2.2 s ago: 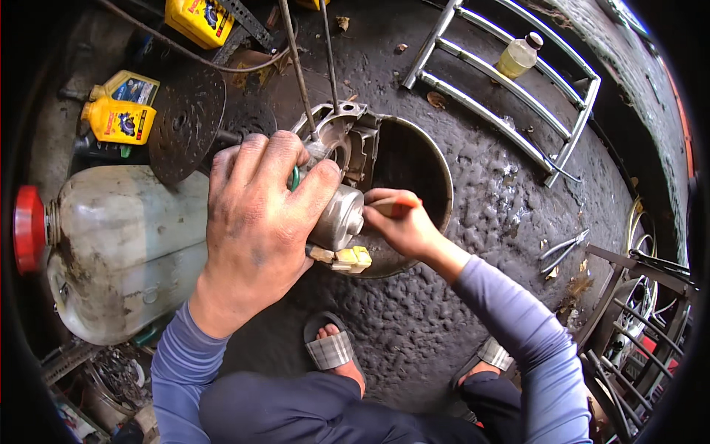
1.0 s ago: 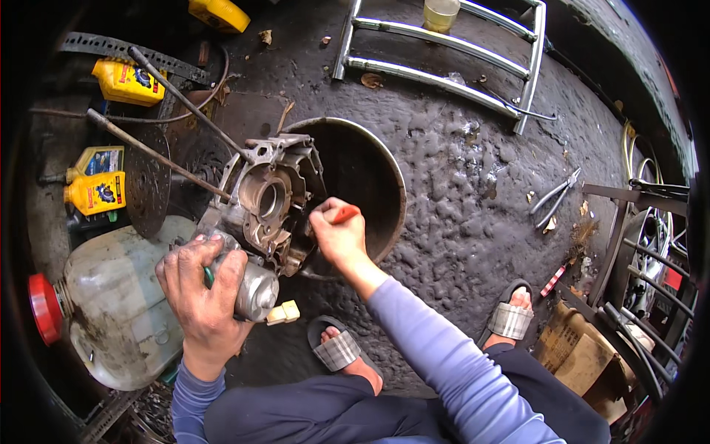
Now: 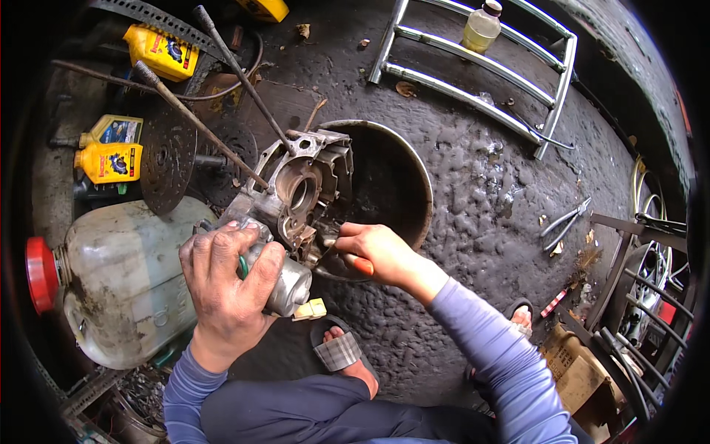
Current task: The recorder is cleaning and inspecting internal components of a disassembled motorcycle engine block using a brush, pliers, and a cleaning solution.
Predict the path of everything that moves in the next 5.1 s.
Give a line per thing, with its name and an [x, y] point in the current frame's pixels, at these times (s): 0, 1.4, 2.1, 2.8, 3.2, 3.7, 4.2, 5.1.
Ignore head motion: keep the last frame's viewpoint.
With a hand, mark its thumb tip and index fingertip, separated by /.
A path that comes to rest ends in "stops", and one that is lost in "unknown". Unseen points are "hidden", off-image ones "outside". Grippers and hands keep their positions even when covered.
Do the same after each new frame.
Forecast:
metal engine crankcase half with long studs and starter motor: [294, 200] [281, 192] [279, 191] [286, 195] [304, 204] [309, 202] [300, 205] [282, 200]
paintbrush with orange-tipped wooden handle: [346, 255] [342, 219] [387, 225] [387, 225] [387, 225] [387, 225] [387, 225] [380, 212]
clear plastic bottle of yellowish solvent: [481, 29] [481, 29] [479, 31] [472, 74] [442, 141] [443, 116] [523, 40] [521, 47]
left hand: [282, 280]/[274, 247] [244, 247]/[228, 211] [273, 283]/[224, 216] [261, 265]/[224, 190] [286, 286]/[256, 217] [322, 279]/[282, 229] [254, 173]/[232, 155] [185, 77]/[210, 130]
right hand: [350, 256]/[342, 245] [344, 220]/[341, 209] [464, 47]/[497, 29] [471, 97]/[454, 54] [442, 142]/[427, 114] [452, 132]/[422, 90] [490, 46]/[504, 30] [390, 228]/[381, 220]

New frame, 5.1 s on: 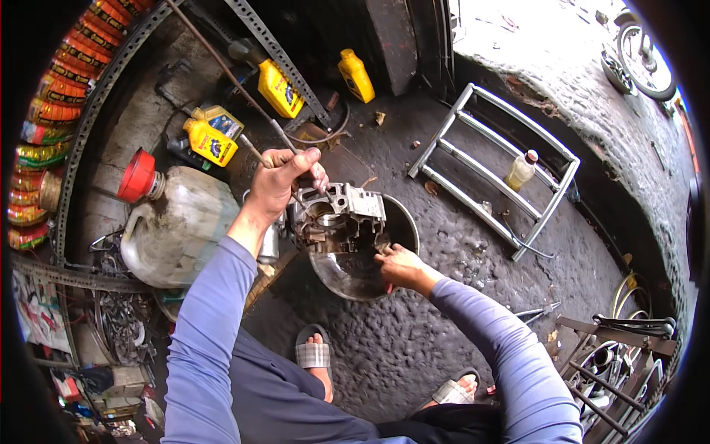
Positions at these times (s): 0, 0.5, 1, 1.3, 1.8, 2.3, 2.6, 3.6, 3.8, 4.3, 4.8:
metal engine crankcase half with long studs and starter motor: [333, 220] [341, 239] [332, 228] [337, 218] [329, 226] [330, 219] stops
paintbrush with orange-tipped wooden handle: [385, 264] [391, 247] [411, 233] [372, 231] [374, 301] [398, 244] [377, 241] [363, 295] [366, 294] [364, 306] [362, 310]
left hand: [314, 148]/[314, 175] [339, 234]/[334, 234] [333, 222]/[319, 202] [344, 232]/[326, 219] [351, 239]/[331, 226] [329, 232]/[319, 217] [305, 228]/[303, 209] [308, 214]/[303, 198] [309, 210]/[303, 196] [305, 202]/[298, 184] [301, 179]/[292, 169]
right hand: [388, 279]/[385, 272] [387, 254]/[390, 249] [404, 233]/[412, 229] [355, 241]/[363, 235] [377, 296]/[364, 284] [387, 245]/[384, 233] [359, 235]/[366, 237] [358, 287]/[356, 272] [358, 290]/[356, 274] [355, 301]/[352, 281] [357, 304]/[355, 287]

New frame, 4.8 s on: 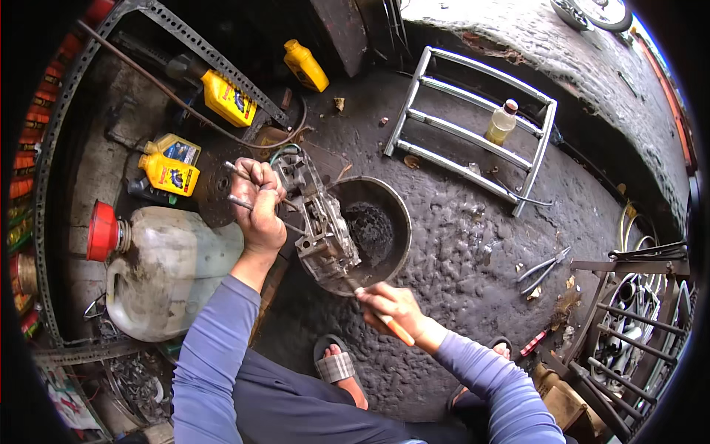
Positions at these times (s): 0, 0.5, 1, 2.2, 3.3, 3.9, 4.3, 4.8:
metal engine crankcase half with long studs and starter motor: [316, 220] [315, 226] [325, 218] [309, 223] [326, 220] [313, 221] [320, 208] [312, 194]
paintbrush with orange-tipped wooden handle: [377, 311] [395, 290] [385, 268] [366, 277] [383, 246] [356, 230] [356, 194] [354, 196]
left hand: [274, 185]/[261, 177] [275, 194]/[264, 189] [288, 209]/[276, 190] [259, 181]/[249, 180] [306, 215]/[296, 206] [287, 223]/[283, 212] [321, 225]/[302, 207] [320, 209]/[304, 197]
right hand: [369, 305]/[363, 288] [376, 262]/[377, 262] [377, 273]/[374, 261] [362, 266]/[365, 262] [369, 256]/[374, 247] [330, 238]/[347, 237] [330, 216]/[343, 212] [341, 217]/[349, 207]

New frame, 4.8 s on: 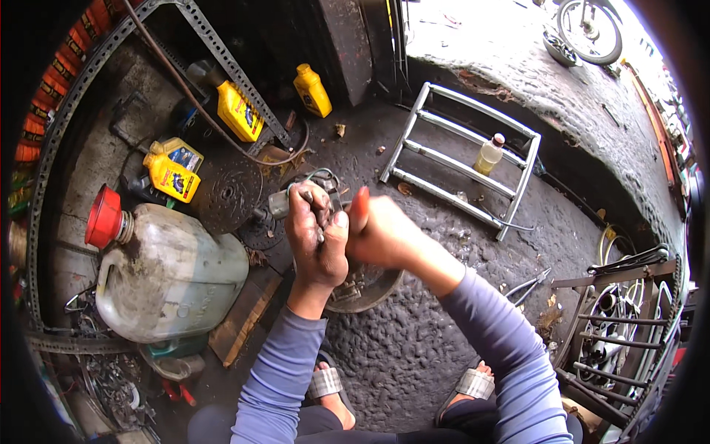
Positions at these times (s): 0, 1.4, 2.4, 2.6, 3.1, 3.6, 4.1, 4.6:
metal engine crankcase half with long studs and starter motor: [333, 202] [322, 233] [301, 223] [317, 212] [316, 215] [320, 220] [329, 229] [327, 240]
paintbrush with orange-tipped wooden handle: [358, 213] [375, 235] stops
clear plastic bottle of yellowish solvent: [488, 155] [417, 189] [422, 190] [409, 207] [401, 236] [412, 206] [413, 225] [395, 250]
left hand: [339, 216]/[325, 205] [345, 270]/[323, 224] [311, 229]/[337, 203] [353, 248]/[331, 195] [339, 238]/[320, 189] [339, 239]/[320, 200] [342, 275]/[320, 213] [319, 273]/[320, 226]
right hand: [347, 230]/[354, 222] [407, 198]/[394, 180] [402, 197]/[372, 175] [390, 213]/[362, 192] [368, 231]/[362, 213] [389, 205]/[371, 175] [371, 237]/[372, 223] [356, 256]/[360, 245]

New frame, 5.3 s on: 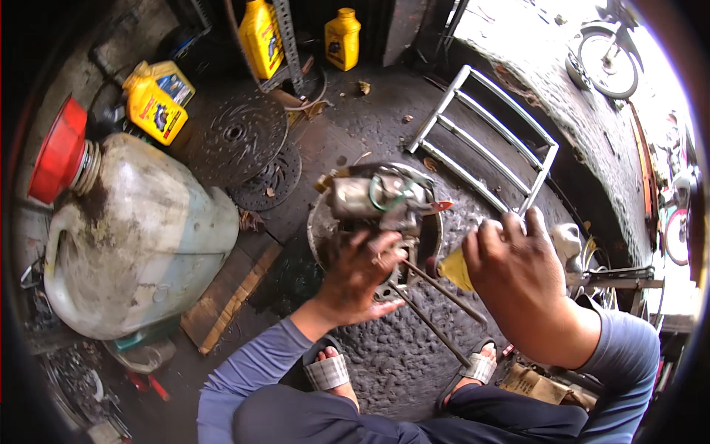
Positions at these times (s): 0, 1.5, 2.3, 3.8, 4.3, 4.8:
metal engine crankcase half with long studs and starter motor: [383, 228] [370, 221] [322, 224] [346, 210] [358, 211] [354, 211]
clear plastic bottle of yellowish solvent: [505, 258] [492, 231] [447, 211] [486, 153] [470, 176] [463, 191]
left hand: [399, 301]/[406, 252] [365, 279]/[366, 243] [304, 237]/[282, 212] [317, 217]/[302, 182] [345, 206]/[323, 175] [350, 210]/[322, 177]
right hand: [488, 260]/[489, 244] [475, 240]/[476, 222] [428, 224]/[422, 215] [454, 157]/[455, 152] [441, 193]/[442, 184] [434, 215]/[435, 208]

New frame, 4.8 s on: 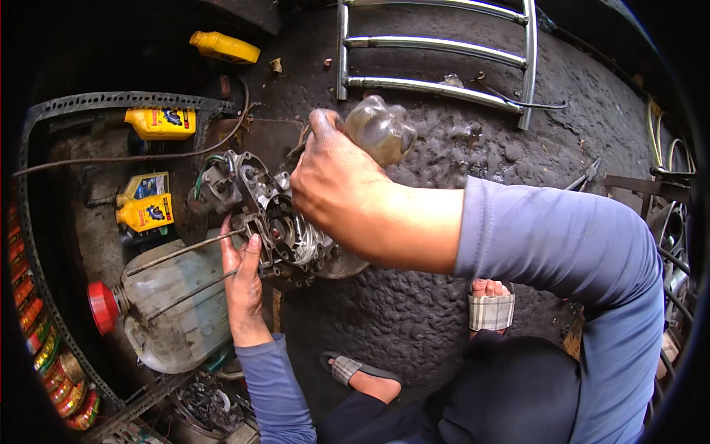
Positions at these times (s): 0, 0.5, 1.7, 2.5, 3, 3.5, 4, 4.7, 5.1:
metal engine crankcase half with long studs and starter motor: [277, 222] [262, 196] [280, 230] [228, 244] [232, 241] [208, 238] [276, 226] [293, 266] [300, 274]
clear plastic bottle of yellowish solvent: [368, 139] [372, 125] [419, 177] [394, 183] [397, 170] [410, 157] [427, 136] [338, 158] [349, 151]
left hand: [257, 234]/[239, 210] [253, 203]/[243, 181] [270, 252]/[255, 217] [242, 289]/[209, 244] [240, 261]/[222, 238] [274, 252]/[223, 232] [301, 289]/[321, 267] [305, 330]/[330, 316] [310, 332]/[332, 318]
right hand: [327, 201]/[335, 185] [320, 188]/[324, 175] [370, 217]/[381, 197] [342, 243]/[356, 212] [328, 241]/[345, 210] [388, 188]/[367, 169] [459, 161]/[418, 114] [316, 198]/[293, 165] [317, 187]/[297, 159]

